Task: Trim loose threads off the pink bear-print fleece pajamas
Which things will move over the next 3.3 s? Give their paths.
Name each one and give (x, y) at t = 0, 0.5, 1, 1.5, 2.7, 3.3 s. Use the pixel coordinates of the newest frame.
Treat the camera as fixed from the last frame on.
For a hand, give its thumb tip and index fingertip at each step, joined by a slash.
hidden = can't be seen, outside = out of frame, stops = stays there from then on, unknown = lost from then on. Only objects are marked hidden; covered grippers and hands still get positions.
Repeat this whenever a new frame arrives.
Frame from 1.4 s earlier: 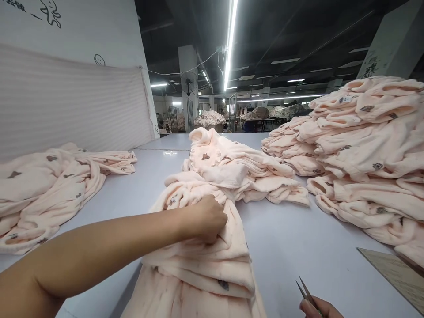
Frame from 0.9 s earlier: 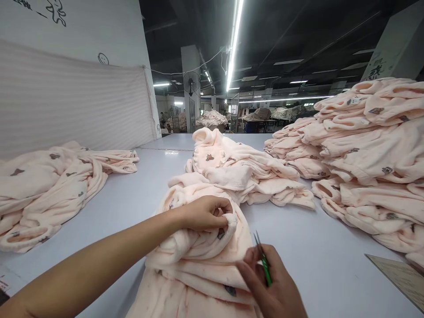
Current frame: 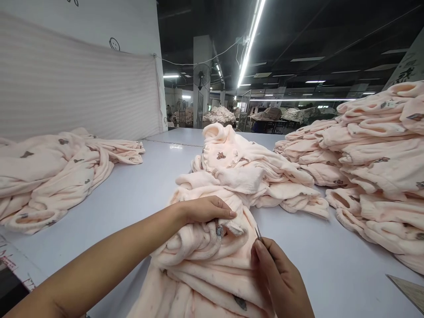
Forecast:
green-handled thread snips: (260, 240) (250, 238) (252, 236) hidden (267, 226) (259, 224)
left hand: (243, 217)/(228, 229) (244, 215)/(227, 227) (245, 223)/(237, 234) (239, 219)/(237, 227) (227, 231)/(232, 229) (227, 220)/(227, 222)
right hand: (255, 242)/(253, 257) (249, 243)/(250, 265) (238, 231)/(243, 253) unknown

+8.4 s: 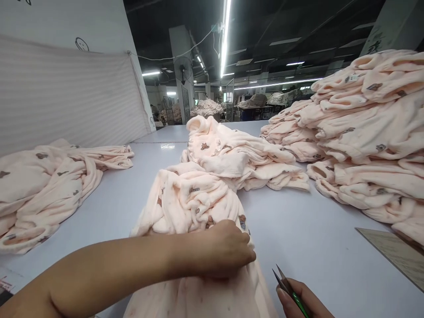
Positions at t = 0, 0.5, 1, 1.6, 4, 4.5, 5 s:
green-handled thread snips: hidden hidden hidden (250, 216) hidden hidden (191, 246)
pink bear-print fleece pajamas: (195, 238) (195, 242) (195, 239) (191, 232) (192, 218) (185, 218) (176, 221)
left hand: (239, 261)/(244, 259) (232, 225)/(221, 225) (222, 225)/(216, 227) (226, 211)/(222, 219) (206, 187)/(209, 184) (214, 271)/(214, 240) (151, 266)/(155, 236)

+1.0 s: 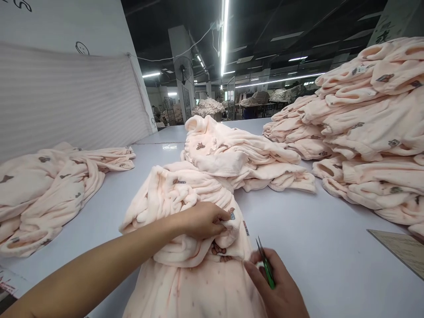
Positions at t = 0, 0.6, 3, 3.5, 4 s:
green-handled thread snips: hidden (252, 218) hidden hidden (190, 250)
pink bear-print fleece pajamas: (193, 243) (190, 235) (193, 220) (185, 220) (175, 224)
left hand: (222, 228)/(216, 230) (227, 213)/(222, 222) (206, 188)/(210, 185) (215, 277)/(215, 243) (149, 271)/(154, 240)

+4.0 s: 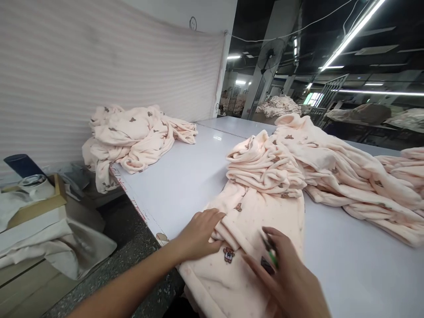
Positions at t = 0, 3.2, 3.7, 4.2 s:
green-handled thread snips: (270, 250) hidden hidden (303, 252)
pink bear-print fleece pajamas: (255, 216) (295, 213) (313, 234) (307, 230)
left hand: (220, 240)/(226, 217) (240, 240)/(241, 243) (317, 278)/(298, 248) (278, 282)/(264, 274)

